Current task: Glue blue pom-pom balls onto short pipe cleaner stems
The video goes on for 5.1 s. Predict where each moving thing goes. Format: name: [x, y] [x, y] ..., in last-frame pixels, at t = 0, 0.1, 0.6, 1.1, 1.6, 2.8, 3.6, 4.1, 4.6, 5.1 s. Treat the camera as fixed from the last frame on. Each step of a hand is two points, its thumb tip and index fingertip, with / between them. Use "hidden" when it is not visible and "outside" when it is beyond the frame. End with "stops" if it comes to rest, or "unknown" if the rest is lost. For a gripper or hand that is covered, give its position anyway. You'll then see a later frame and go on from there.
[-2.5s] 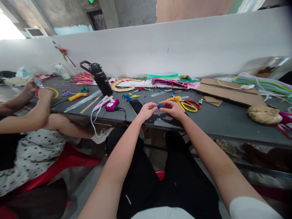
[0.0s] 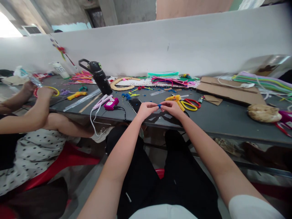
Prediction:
blue pom-pom on yellow pipe cleaner stem: [159, 106] [159, 106] [159, 107] [159, 105] [159, 105] [156, 100] [154, 103] stops
left hand: [159, 108]/[158, 106] [159, 108]/[158, 106] [159, 108]/[159, 107] [157, 105]/[157, 105] [157, 107]/[158, 105] [159, 105]/[157, 105] [152, 106]/[152, 100] stops

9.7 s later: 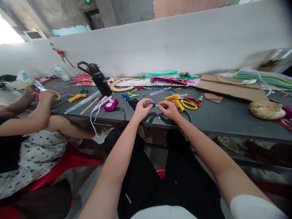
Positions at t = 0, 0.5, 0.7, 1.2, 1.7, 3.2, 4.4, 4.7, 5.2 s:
blue pom-pom on yellow pipe cleaner stem: [155, 105] [155, 106] [155, 106] [155, 107] [155, 107] [156, 107] [136, 100] [135, 99] [136, 97]
left hand: [154, 106]/[153, 102] [154, 107]/[154, 103] [154, 107]/[155, 104] [155, 107]/[155, 105] [156, 108]/[155, 104] [156, 107]/[156, 105] [132, 96]/[132, 98] [131, 96]/[130, 97] [132, 95]/[131, 96]
right hand: [158, 107]/[158, 107] [157, 108]/[157, 109] [157, 108]/[157, 109] [157, 108]/[158, 109] [157, 107]/[158, 109] [158, 108]/[158, 109] [145, 105]/[144, 105] [147, 104]/[145, 104] [148, 103]/[147, 105]

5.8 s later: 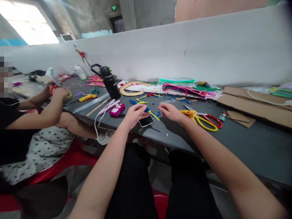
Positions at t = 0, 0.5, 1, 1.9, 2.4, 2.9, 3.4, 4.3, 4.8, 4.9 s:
blue pom-pom on yellow pipe cleaner stem: [150, 112] [160, 115] [162, 119] [166, 114] [162, 113] [163, 114] stops
yellow hot glue gun: [190, 114] [190, 114] [190, 114] [186, 114] [185, 113] [183, 113] [182, 114] stops
small blue fuzzy piece: [159, 114] hidden hidden hidden [182, 125] [182, 125] [181, 127] stops
left hand: [147, 107]/[146, 107] [160, 108]/[161, 109] [164, 122]/[163, 113] [166, 117]/[165, 116] [162, 115]/[162, 115] [161, 116]/[161, 116] stops
right hand: [160, 109]/[158, 110] [171, 122]/[167, 122] [168, 121]/[168, 121] unknown

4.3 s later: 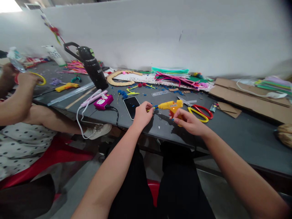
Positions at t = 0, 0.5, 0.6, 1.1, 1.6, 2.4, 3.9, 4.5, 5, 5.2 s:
blue pom-pom on yellow pipe cleaner stem: [155, 108] [155, 108] [155, 108] [155, 108] [155, 107] [156, 104] [160, 107] [161, 105] stops
yellow hot glue gun: [174, 106] [174, 107] [174, 107] [175, 107] [176, 106] [185, 103] stops
left hand: [154, 109]/[153, 108] [154, 109]/[153, 109] [154, 109]/[153, 109] [153, 109]/[152, 109] [153, 108]/[152, 108] [154, 105]/[152, 105] [161, 111]/[160, 110] [160, 109]/[159, 111] stops
right hand: [175, 121]/[175, 120] [174, 121]/[175, 121] [175, 121]/[175, 121] [175, 120]/[176, 121] [175, 119]/[177, 120] [187, 117]/[187, 117] [163, 111]/[162, 112] [163, 112]/[164, 114] [163, 111]/[162, 112] [163, 111]/[162, 111]

